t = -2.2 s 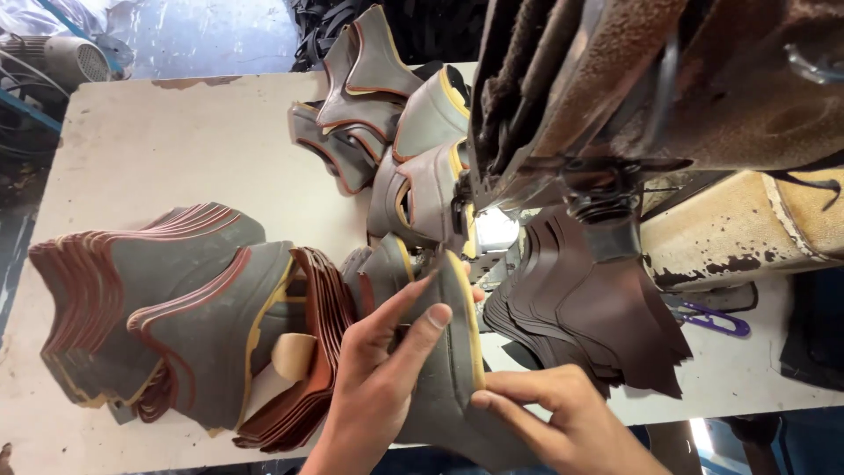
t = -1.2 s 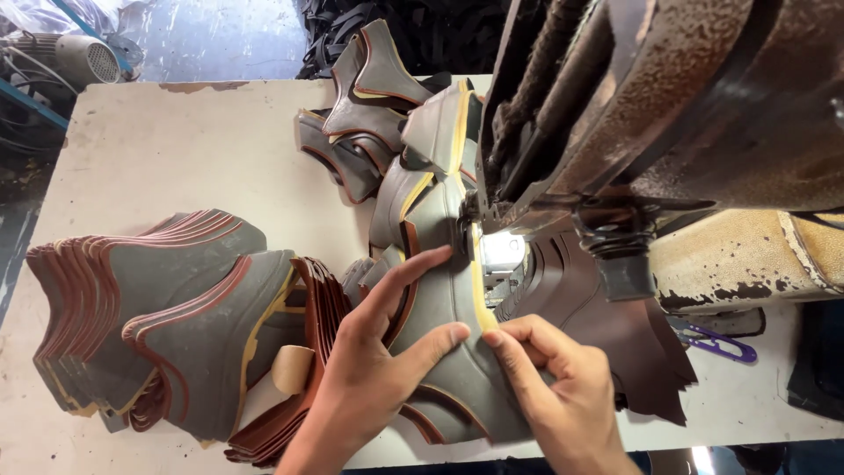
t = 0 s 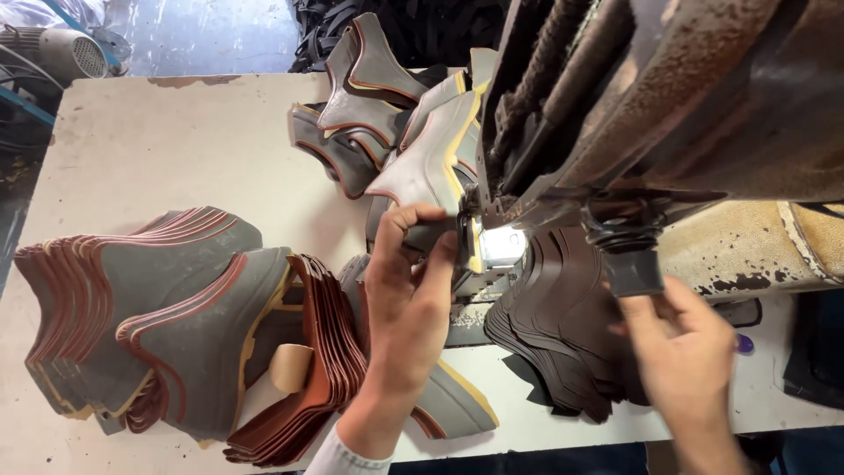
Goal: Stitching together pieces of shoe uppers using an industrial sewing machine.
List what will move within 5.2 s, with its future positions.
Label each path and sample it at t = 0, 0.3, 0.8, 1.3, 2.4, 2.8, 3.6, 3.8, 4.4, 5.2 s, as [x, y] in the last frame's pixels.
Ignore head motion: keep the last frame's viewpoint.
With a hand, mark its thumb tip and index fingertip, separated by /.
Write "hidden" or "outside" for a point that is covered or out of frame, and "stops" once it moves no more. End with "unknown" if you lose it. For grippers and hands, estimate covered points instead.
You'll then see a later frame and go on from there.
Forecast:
grey shoe upper with yellow edge: hidden hidden [280, 338] [367, 373] [446, 423] [459, 380] [449, 294] [445, 257] [450, 222] [427, 203]
stack of grey red-edged shoe uppers: [306, 359] [306, 359] [255, 345] [331, 338] [325, 349] stops
dark brown lining piece: [607, 310] [610, 317] [619, 319] [459, 367] hidden hidden hidden hidden hidden hidden
left hand: [456, 243]/[449, 214] [450, 324]/[373, 241] [223, 454]/[143, 347] [330, 413]/[308, 364] [421, 349]/[464, 318] [464, 336]/[478, 271] [455, 334]/[449, 249] [454, 305]/[445, 229] [460, 316]/[450, 253] [427, 285]/[400, 254]
right hand: [622, 295]/[623, 275] [657, 313]/[661, 311] [667, 330]/[671, 318] [485, 376]/[472, 361] [515, 453]/[487, 430] [477, 435]/[457, 392] [499, 341]/[485, 347] [510, 333]/[498, 325] [485, 330]/[473, 332] [643, 333]/[650, 328]

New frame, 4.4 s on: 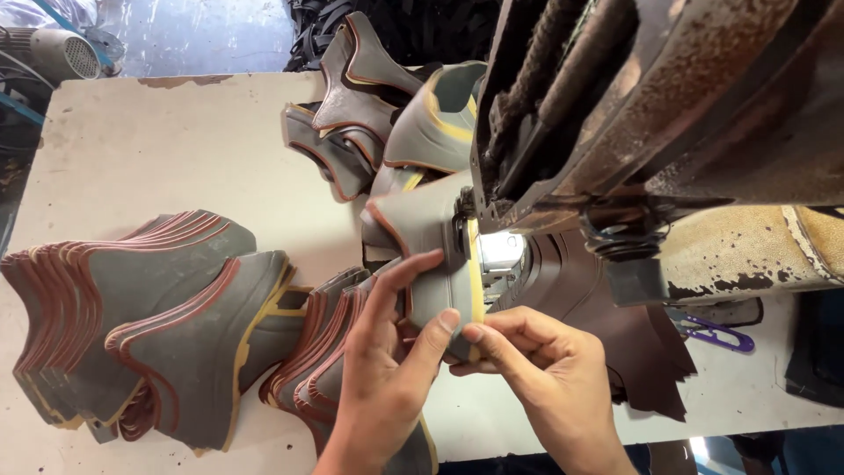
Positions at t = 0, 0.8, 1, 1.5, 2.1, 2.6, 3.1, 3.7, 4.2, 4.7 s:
grey shoe upper with yellow edge: [435, 231] [410, 210] [410, 210] [410, 210] [410, 210] [410, 210] [410, 210] hidden hidden hidden
grey shoe upper with yellow edge: hidden hidden [371, 344] [341, 377] [426, 420] [445, 371] [441, 309] [425, 239] [428, 206] [422, 209]
dark brown lining piece: hidden [610, 322] [614, 325] [473, 348] hidden hidden hidden hidden hidden hidden
left hand: [451, 324]/[440, 259] [417, 291]/[389, 259] [380, 370]/[349, 347] [355, 384]/[333, 322] [401, 360]/[439, 320] [452, 313]/[457, 271] [459, 340]/[443, 241] [431, 288]/[402, 214] [455, 284]/[448, 256] [434, 288]/[395, 252]
right hand: [478, 337]/[466, 339] [642, 335]/[648, 329] [670, 322]/[685, 312] [519, 377]/[512, 360] [482, 448]/[471, 457] [468, 423]/[464, 425] [493, 356]/[480, 356] [483, 347]/[471, 334] [481, 313]/[474, 316] [628, 335]/[652, 333]

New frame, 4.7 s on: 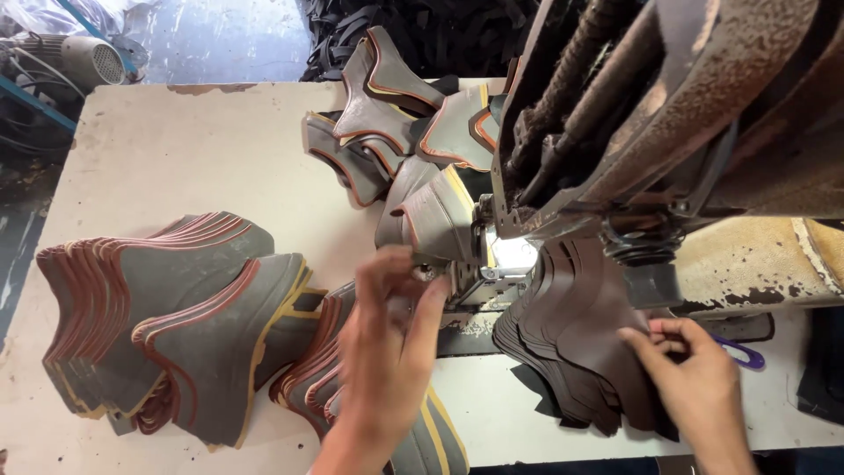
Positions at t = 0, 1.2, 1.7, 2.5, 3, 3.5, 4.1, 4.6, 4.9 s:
grey shoe upper with yellow edge: hidden [325, 355] [445, 399] [451, 372] [455, 319] [432, 259] [434, 177] [421, 175] [413, 183]
dark brown lining piece: [604, 323] [414, 358] hidden hidden hidden hidden hidden hidden hidden
left hand: [442, 291]/[406, 257] [297, 418]/[280, 373] [405, 355]/[464, 358] [450, 307]/[459, 262] [470, 362]/[458, 274] [449, 282]/[403, 205] [461, 268]/[454, 242] [449, 249]/[446, 228] [421, 280]/[401, 281]
right hand: [627, 342]/[650, 340] [449, 400]/[439, 399] [495, 428]/[487, 419] [476, 422]/[472, 428] [503, 346]/[492, 349] [488, 347]/[480, 339] [507, 324]/[495, 316] [635, 339]/[641, 344] [642, 335]/[664, 335]

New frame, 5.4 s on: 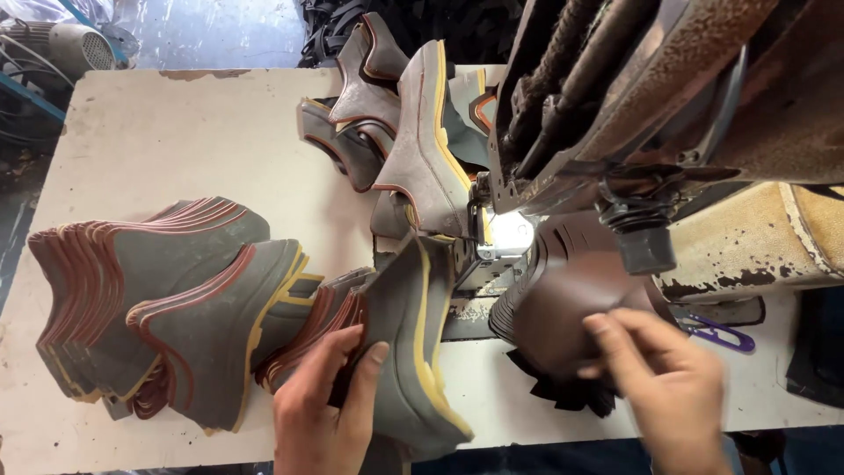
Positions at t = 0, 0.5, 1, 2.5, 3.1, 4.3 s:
grey shoe upper with yellow edge: [402, 343] [418, 321] [456, 379] [453, 231] [456, 205] [443, 190]
dark brown lining piece: [574, 310] [482, 317] hidden hidden hidden hidden
dark brown lining piece: hidden hidden hidden hidden [636, 307] [480, 345]
left hand: [380, 356]/[362, 339] [399, 354]/[405, 345] [448, 330]/[474, 289] [460, 239]/[436, 173] [474, 252]/[467, 218] [421, 372]/[371, 310]
right hand: [598, 336]/[597, 318] [483, 381]/[465, 390] [494, 423]/[479, 413] [510, 309]/[501, 305] [516, 306]/[499, 284] [506, 374]/[486, 361]

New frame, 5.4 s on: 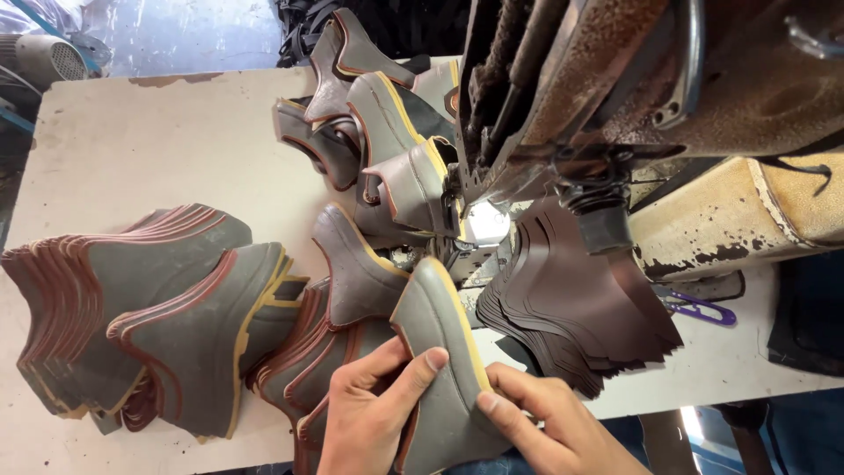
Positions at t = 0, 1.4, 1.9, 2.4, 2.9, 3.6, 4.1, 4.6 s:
grey shoe upper with yellow edge: [446, 376] [425, 279] [413, 209] [422, 153] [409, 139] stops
grey shoe upper with yellow edge: [353, 270] [353, 270] [353, 270] [353, 270] [386, 287] [430, 309] [427, 371] [428, 353]
dark brown lining piece: hidden hidden hidden [604, 295] [580, 295] [477, 339] hidden hidden
left hand: [436, 364]/[445, 344] [439, 314]/[430, 223] [426, 242]/[389, 176] [445, 262]/[440, 232] [415, 225]/[385, 186] [427, 363]/[433, 331] [410, 326]/[444, 283] [438, 293]/[442, 250]
right hand: [490, 402]/[484, 417] [486, 326]/[464, 317] [489, 308]/[477, 298] [484, 311]/[470, 305] [617, 297]/[628, 292] [459, 374]/[440, 361] [474, 422]/[483, 426] [451, 402]/[455, 411]

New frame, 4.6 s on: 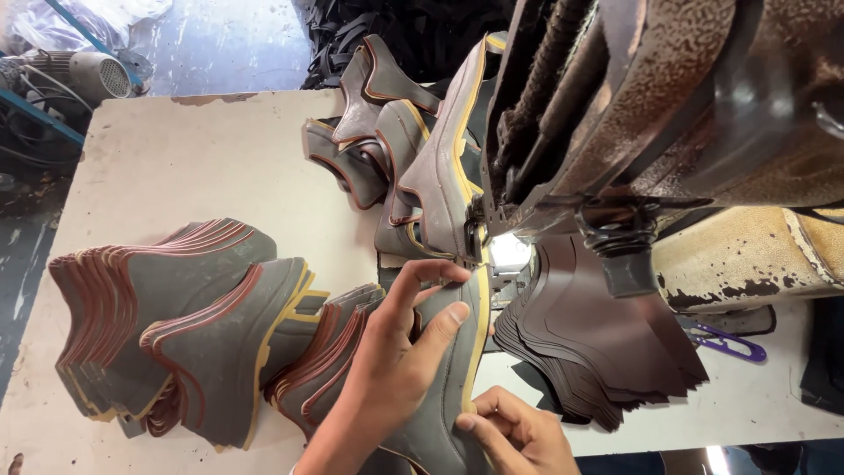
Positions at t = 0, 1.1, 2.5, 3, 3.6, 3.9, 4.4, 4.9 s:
grey shoe upper with yellow edge: [446, 376] [447, 237] [443, 200] stops
grey shoe upper with yellow edge: hidden hidden [385, 389] [428, 350] [459, 397] [453, 399] [447, 398] [454, 400]
dark brown lining piece: hidden [634, 323] [570, 319] [468, 351] [476, 327] [468, 323] [477, 368] hidden
left hand: [460, 319]/[465, 278] [459, 277]/[432, 200] [367, 376]/[357, 376] [416, 350]/[415, 343] [440, 372]/[437, 319] [446, 382]/[405, 294] [436, 376]/[448, 376] [461, 342]/[465, 292]
right hand: [466, 425]/[469, 435] [506, 333]/[496, 328] [613, 337]/[608, 317] [471, 385]/[462, 384] [511, 415]/[494, 423] [510, 406]/[492, 413] [496, 427]/[497, 439] [504, 440]/[497, 443]

